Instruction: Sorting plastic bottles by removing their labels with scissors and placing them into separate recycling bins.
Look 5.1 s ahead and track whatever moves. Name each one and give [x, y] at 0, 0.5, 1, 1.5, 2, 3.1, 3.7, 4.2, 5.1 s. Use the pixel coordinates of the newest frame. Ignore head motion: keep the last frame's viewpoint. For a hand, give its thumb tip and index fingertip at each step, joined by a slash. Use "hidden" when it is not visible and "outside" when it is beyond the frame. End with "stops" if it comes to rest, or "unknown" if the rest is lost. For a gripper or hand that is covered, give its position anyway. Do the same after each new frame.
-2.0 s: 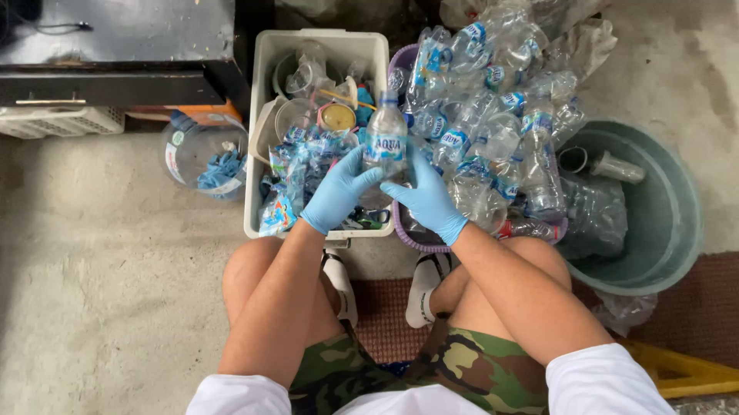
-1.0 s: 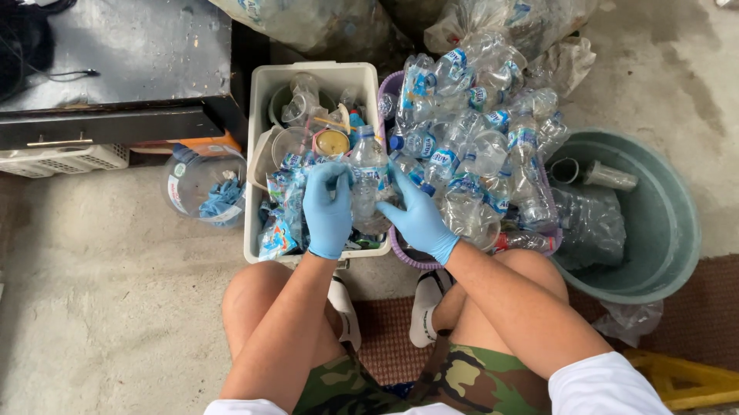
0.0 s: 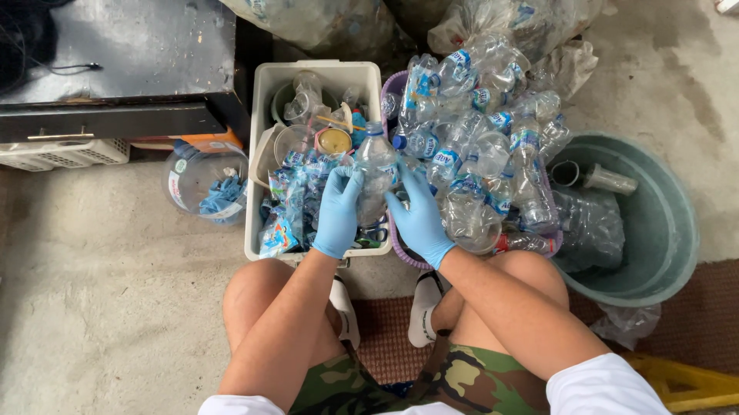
small clear plastic bottle: [374, 173] [378, 174] [386, 176] [380, 171] [387, 172] [379, 178] [426, 130] [602, 171] hidden
blue Aqua label: [372, 175] [363, 181] [363, 195] [362, 196] [364, 191] [305, 172] hidden hidden hidden
left hand: [361, 172]/[358, 181] [368, 175]/[364, 179] [376, 180]/[365, 177] [367, 177]/[356, 184] [368, 179]/[360, 179] [317, 173]/[312, 172] [370, 167]/[359, 152] [455, 216]/[464, 203] [463, 223]/[470, 211]
right hand: [388, 190]/[399, 156] [368, 206]/[396, 155] [395, 192]/[389, 167] [374, 208]/[395, 157] [375, 207]/[397, 159] [392, 205]/[389, 180] [440, 155]/[443, 146] [609, 180]/[613, 178] [601, 223]/[602, 236]

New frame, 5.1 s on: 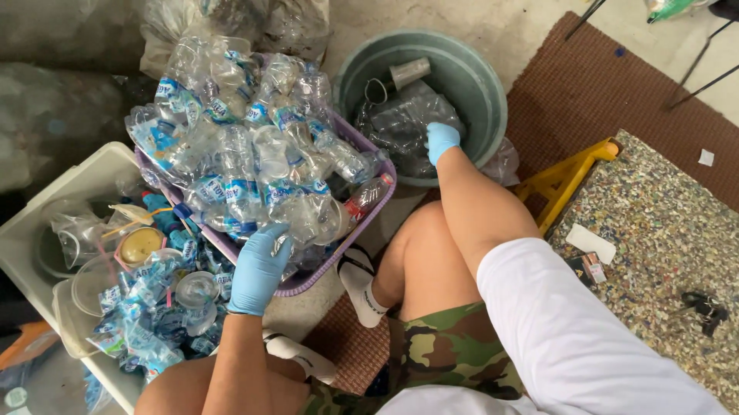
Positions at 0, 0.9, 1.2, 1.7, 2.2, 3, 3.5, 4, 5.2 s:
clear plastic bottle with blue neck ring: [338, 151] [337, 146] [333, 131] [240, 207] [162, 299] [153, 270] [184, 289] [183, 270] [202, 274]
blue bottle cap: hidden hidden [293, 95] [185, 196] [93, 324] [87, 276] hidden hidden [151, 303]
blue Aqua label: [316, 128] [322, 123] [325, 121] [257, 203] [188, 285] [178, 263] [205, 277] [199, 258] [222, 261]
left hand: [292, 241]/[289, 225] [293, 243]/[291, 229] [290, 241]/[285, 227] [214, 250]/[172, 223] [130, 329]/[61, 320] [86, 320]/[61, 298] [145, 304]/[121, 286] [131, 298]/[138, 291] [162, 305]/[136, 284]
right hand: [419, 123]/[432, 129] [321, 151]/[333, 132] [322, 146]/[334, 119] [261, 247]/[238, 200] [202, 333]/[162, 291] [170, 314]/[140, 275] [206, 323]/[180, 276] [219, 264]/[186, 250] [227, 298]/[201, 257]

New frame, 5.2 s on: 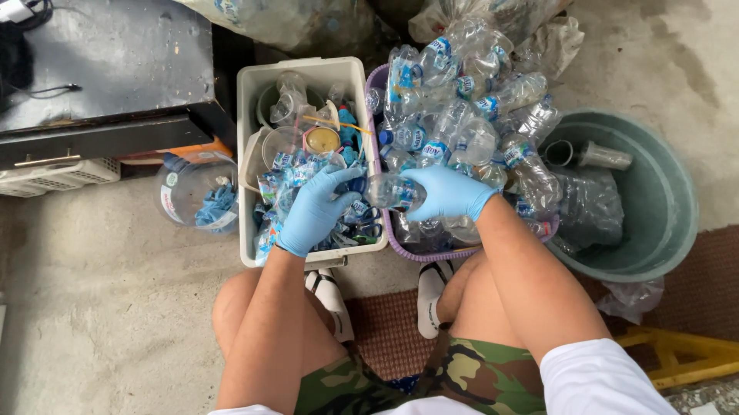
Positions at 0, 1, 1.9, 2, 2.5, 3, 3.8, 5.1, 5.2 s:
clear plastic bottle with blue neck ring: [391, 191] [376, 177] [355, 188] [356, 190] [357, 189] [356, 184] [367, 185] [356, 172] [354, 173]
blue bottle cap: [356, 184] [297, 162] hidden hidden hidden hidden hidden hidden hidden
blue Aqua label: [404, 193] [387, 180] [365, 192] [364, 193] [366, 193] [366, 188] [379, 191] [360, 175] [358, 175]
clear round tub of blue caps: [201, 191] [201, 191] [201, 191] [201, 191] [196, 190] [195, 200] [214, 228] stops
left hand: [360, 192]/[360, 164] [293, 166]/[290, 148] [193, 206]/[193, 204] [195, 205]/[195, 201] [217, 205]/[223, 200] [234, 222]/[231, 200] [290, 165]/[285, 147] [346, 157]/[337, 160] [349, 156]/[335, 161]
right hand: [403, 221]/[396, 179] [386, 204]/[386, 163] [359, 214]/[358, 184] [356, 215]/[355, 186] [359, 215]/[356, 186] [355, 211]/[356, 179] [370, 219]/[373, 184] [348, 194]/[353, 196] [349, 194]/[353, 196]

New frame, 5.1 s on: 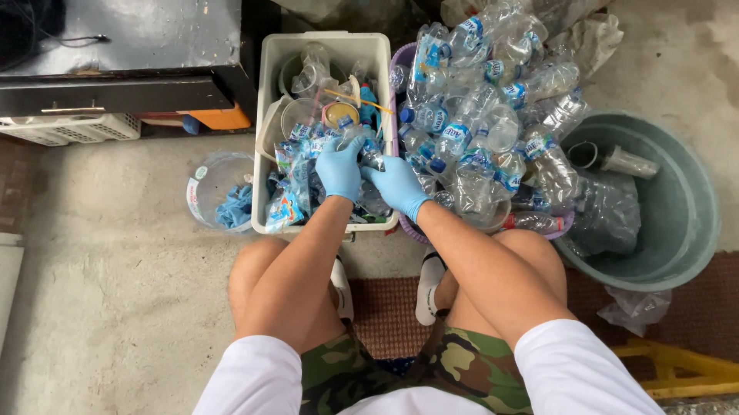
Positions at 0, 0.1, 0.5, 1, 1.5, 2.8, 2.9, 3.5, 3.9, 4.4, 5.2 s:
clear plastic bottle with blue neck ring: [367, 150] [366, 150] [366, 147] [321, 134] [331, 123] [325, 121] [329, 122] [326, 129] [328, 136] [333, 136] [303, 130]
blue Aqua label: [371, 152] [369, 152] [371, 149] [347, 128] [324, 109] [317, 106] [321, 109] [319, 116] [326, 126] [330, 125] hidden
dark-handled scissors: hidden hidden hidden hidden hidden [411, 166] [400, 170] [392, 175] [391, 185] [385, 183] [396, 180]
left hand: [359, 133]/[349, 137] [362, 133]/[348, 137] [366, 132]/[354, 138] [334, 107]/[292, 113] [297, 103]/[308, 108] [288, 111]/[313, 107] [290, 113]/[316, 110] [298, 103]/[329, 92] [334, 109]/[354, 93] [334, 113]/[347, 101] [286, 99]/[287, 90]
right hand: [358, 170]/[362, 173] [358, 171]/[362, 174] [362, 168]/[368, 177] [367, 170]/[361, 159] [372, 203]/[371, 204] [416, 181]/[410, 156] [401, 185]/[395, 179] [396, 181]/[378, 179] [393, 196]/[382, 198] [383, 197]/[382, 196] [394, 194]/[395, 182]

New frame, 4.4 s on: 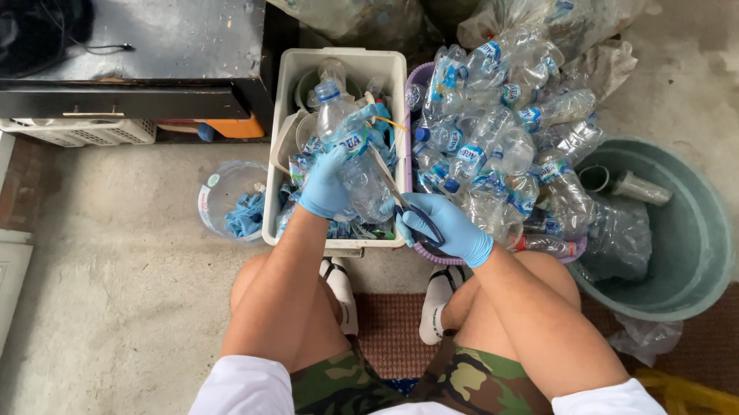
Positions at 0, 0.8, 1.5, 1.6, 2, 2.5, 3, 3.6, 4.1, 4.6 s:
clear plastic bottle with blue neck ring: [352, 154] [321, 146] [329, 144] [331, 146] [359, 149] [397, 154] [396, 164] [393, 163] [404, 160] [402, 157]
blue Aqua label: [350, 144] hidden hidden hidden [361, 139] [393, 144] [402, 155] [386, 149] [391, 167] [395, 162]
dark-handled scissors: [402, 203] [412, 199] [382, 216] [380, 216] [389, 215] stops
left hand: [355, 132]/[368, 121] [307, 116]/[307, 106] [323, 118]/[323, 108] [325, 119]/[325, 110] [356, 126]/[364, 117] [395, 156]/[352, 114] [394, 157]/[393, 153] [360, 141]/[359, 142] [385, 151]/[387, 157] [385, 153]/[381, 149]
right hand: [399, 216]/[397, 215] [408, 212]/[409, 199] [397, 218]/[393, 226] [399, 217]/[394, 225] [394, 171]/[407, 137] [410, 163]/[422, 141] [400, 176]/[415, 138] [408, 171]/[418, 134] [374, 189]/[409, 133] [386, 179]/[408, 135]

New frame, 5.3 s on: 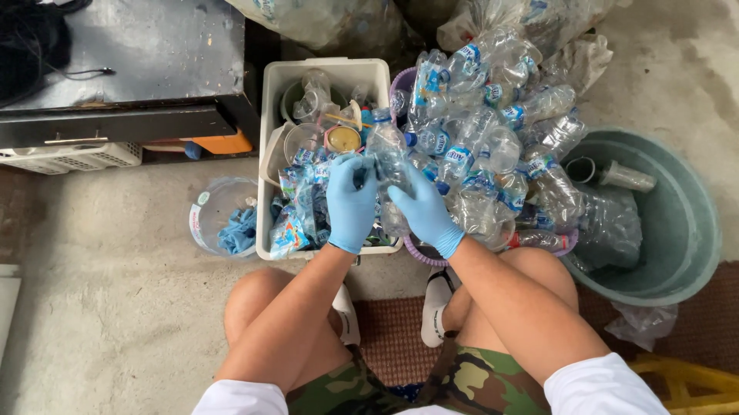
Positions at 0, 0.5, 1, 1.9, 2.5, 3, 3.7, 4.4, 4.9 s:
clear plastic bottle with blue neck ring: [390, 168] [397, 168] [396, 166] [409, 148] [458, 139] [677, 187] hidden hidden hidden
blue Aqua label: [372, 173] [371, 167] [375, 168] [336, 163] hidden hidden hidden hidden hidden
crumpled clear Aqua bottle: [553, 189] [553, 189] [553, 189] [553, 189] [553, 189] [553, 189] [553, 189] [549, 173] [548, 149]
left hand: [374, 165]/[370, 161] [374, 163]/[372, 156] [378, 166]/[379, 160] [334, 161]/[327, 167] [393, 171]/[393, 156] [447, 189]/[452, 169] [445, 194]/[445, 180] [449, 196]/[456, 179] [472, 190]/[472, 136]
right hand: [384, 185]/[392, 156] [403, 180]/[404, 152] [406, 170]/[425, 128] [408, 179]/[419, 146] [463, 150]/[466, 141] [673, 194]/[691, 190] [615, 259]/[618, 267] [544, 192]/[563, 172] [558, 176]/[565, 161]

